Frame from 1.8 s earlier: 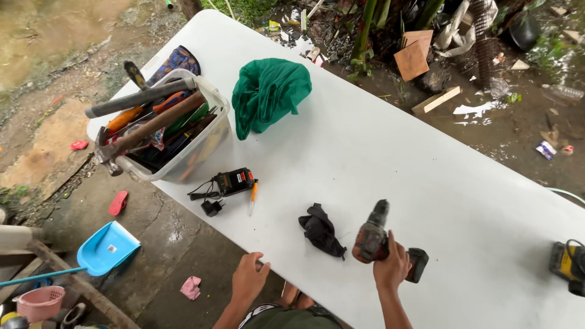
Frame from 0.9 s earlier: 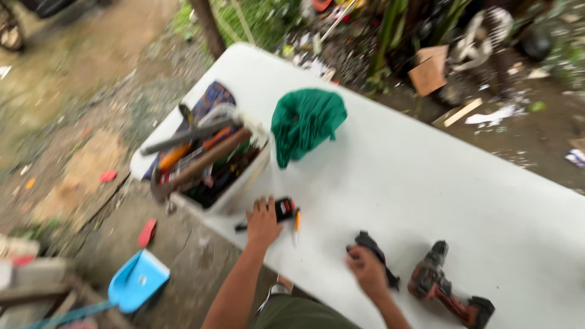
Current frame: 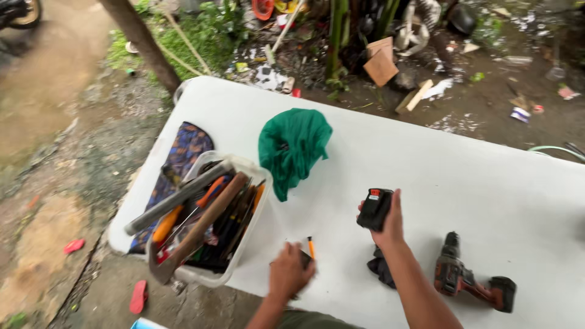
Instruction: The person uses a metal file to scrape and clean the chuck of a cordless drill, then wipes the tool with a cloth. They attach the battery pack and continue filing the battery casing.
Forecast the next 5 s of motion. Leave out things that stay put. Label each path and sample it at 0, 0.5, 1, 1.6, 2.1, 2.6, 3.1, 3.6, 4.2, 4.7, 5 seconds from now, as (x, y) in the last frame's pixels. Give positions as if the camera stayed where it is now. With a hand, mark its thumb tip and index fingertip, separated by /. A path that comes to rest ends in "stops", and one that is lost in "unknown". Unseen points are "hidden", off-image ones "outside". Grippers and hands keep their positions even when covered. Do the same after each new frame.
black and orange battery pack: (375, 209) (453, 260) (532, 302) (567, 302) outside outside outside outside outside outside outside
black charger with cord: (304, 261) (269, 251) stops
dark grey cloth: (380, 268) (380, 268) (390, 275) (444, 308) (508, 308) (533, 311) (533, 328) (486, 310) (533, 324) (522, 295) (520, 325)
left hand: (315, 263)/(301, 248) (312, 253)/(302, 228) (393, 258)/(393, 248) (474, 307)/(475, 304) outside outside outside outside outside (584, 328)/outside outside
right hand: (400, 192)/(374, 194) (492, 251)/(443, 230) (557, 295)/(508, 275) (573, 280)/(530, 274) outside/(567, 304) outside/(584, 295) outside outside outside outside outside

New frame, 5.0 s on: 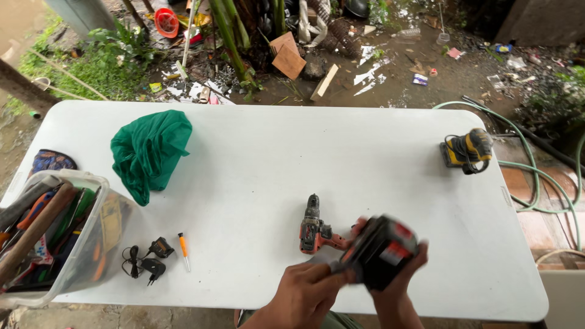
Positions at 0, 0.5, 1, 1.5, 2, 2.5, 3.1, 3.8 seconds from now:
black and orange battery pack: (381, 252) (373, 246) (289, 247) (159, 294) (137, 300) (146, 300) (209, 253) (238, 244)
dark grey cloth: (331, 266) (287, 277) hidden hidden hidden hidden (249, 236) (249, 236)
white-handled kitchen knife: hidden hidden outside outside outside outside outside (71, 252)
left hand: (331, 287)/(350, 277) (284, 250)/(281, 240) (223, 274)/(222, 269) outside outside outside (153, 270)/(139, 265) (190, 256)/(184, 246)
right hand: (429, 244)/(373, 221) (390, 219)/(358, 221) (291, 214)/(270, 235) (137, 276)/(142, 305) (119, 280)/(119, 309) (130, 280)/(131, 290) (209, 221)/(204, 215) (237, 215)/(239, 203)

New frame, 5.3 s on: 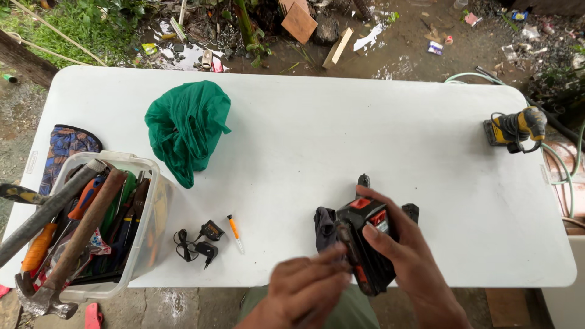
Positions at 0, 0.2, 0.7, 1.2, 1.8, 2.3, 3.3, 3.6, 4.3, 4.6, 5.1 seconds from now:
black and orange battery pack: (367, 246) (365, 254) (364, 256) (365, 257) (364, 253) (366, 253) (363, 254) (365, 255) (364, 260) stops
white-handled kitchen knife: hidden (283, 312) (288, 315) (304, 321) (258, 315) (274, 314) (282, 317) (287, 318) (282, 322) stops
left hand: (339, 281)/(345, 278) (336, 273)/(332, 272) (341, 281)/(341, 290) (344, 293)/(339, 298) (336, 279)/(335, 285) (331, 273)/(327, 281) (329, 266)/(326, 279) (326, 265)/(326, 280) (330, 272)/(323, 287) stops
right hand: (367, 226)/(360, 193) (371, 223)/(350, 201) (371, 224)/(344, 204) (373, 221)/(342, 206) (373, 222)/(349, 197) (374, 223)/(352, 197) (364, 239)/(364, 200) (366, 239)/(365, 199) (370, 237)/(355, 202) stops

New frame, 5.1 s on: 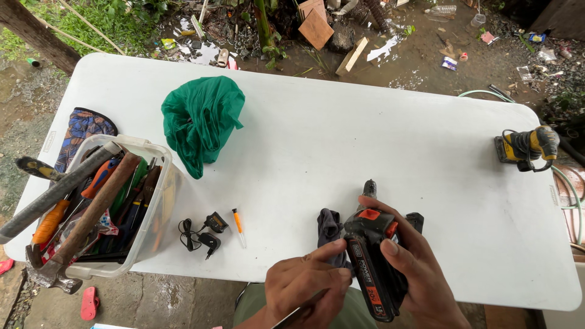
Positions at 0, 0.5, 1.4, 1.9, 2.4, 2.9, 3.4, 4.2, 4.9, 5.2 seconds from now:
black and orange battery pack: (375, 263) (377, 266) (376, 269) (378, 269) (381, 268) (373, 274) (332, 275) (324, 286) (318, 274) (317, 270)
white-handled kitchen knife: (296, 313) (302, 314) (303, 318) (307, 319) (306, 323) (298, 323) hidden hidden hidden hidden
left hand: (346, 273)/(339, 282) (350, 281)/(345, 284) (348, 286)/(349, 284) (349, 290)/(352, 289) (343, 289)/(348, 292) (334, 296)/(339, 298) (309, 325)/(298, 325) (285, 316)/(267, 327) (276, 305)/(256, 316) (272, 295)/(251, 311)
right hand: (385, 238)/(365, 205) (387, 237)/(362, 207) (390, 242)/(363, 211) (393, 242)/(364, 213) (389, 250)/(373, 210) (383, 249)/(364, 212) (345, 251)/(334, 216) (340, 273)/(354, 227) (332, 258)/(353, 217) (330, 261)/(354, 214)

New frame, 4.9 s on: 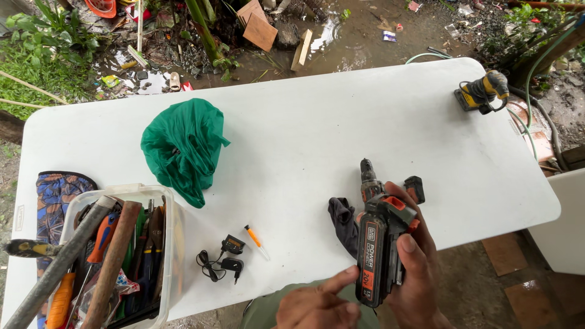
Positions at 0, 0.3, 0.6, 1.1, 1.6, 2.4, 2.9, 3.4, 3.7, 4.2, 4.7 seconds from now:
black and orange battery pack: (383, 250) (381, 247) (382, 250) (387, 256) (398, 250) (455, 204) (464, 202) (479, 200) (478, 203) stops
white-handled kitchen knife: hidden hidden hidden hidden (333, 291) (451, 250) (462, 242) (476, 239) (476, 239) (483, 241) (477, 240)
left hand: (355, 293)/(339, 311) (347, 286)/(331, 309) (349, 291)/(333, 307) (358, 294)/(341, 308) (377, 246)/(369, 255) (455, 213)/(460, 215) (466, 208)/(470, 210) (478, 201)/(483, 208) (480, 202)/(486, 204) (490, 209)/(497, 207) (486, 210)/(491, 211)
right hand: (399, 229)/(391, 190) (398, 232)/(391, 187) (402, 236)/(394, 189) (408, 240)/(393, 191) (409, 232)/(394, 198) (453, 202)/(437, 166) (460, 201)/(449, 165) (475, 199)/(464, 164) (479, 200)/(463, 167) (482, 199)/(462, 170) (482, 200)/(460, 171)

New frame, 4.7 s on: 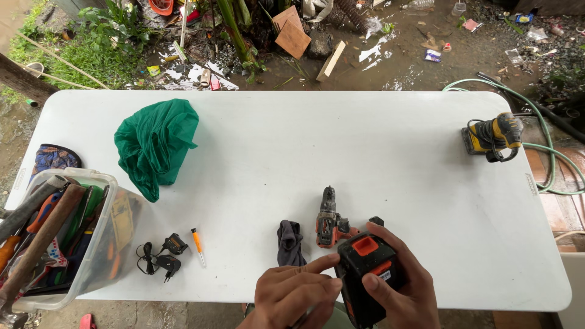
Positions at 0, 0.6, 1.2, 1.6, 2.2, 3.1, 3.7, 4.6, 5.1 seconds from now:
black and orange battery pack: (368, 278) (364, 280) (358, 289) (358, 288) (352, 290) (353, 286) (349, 286) (342, 276) (343, 282)
white-handled kitchen knife: (303, 318) (291, 318) outside hidden hidden hidden hidden (253, 315) (254, 317)
left hand: (338, 286)/(333, 289) (331, 273)/(327, 275) (336, 301)/(328, 301) (341, 303)/(337, 303) (340, 298)/(336, 298) (335, 294)/(330, 291) (335, 288)/(329, 290) (296, 252)/(297, 249) (296, 256)/(296, 252)
right hand: (365, 271)/(373, 229) (364, 270)/(366, 230) (372, 264)/(346, 243) (371, 261)/(345, 241) (377, 268)/(344, 243) (382, 275)/(352, 240) (377, 273)/(349, 239) (374, 253)/(359, 231) (383, 253)/(362, 230)

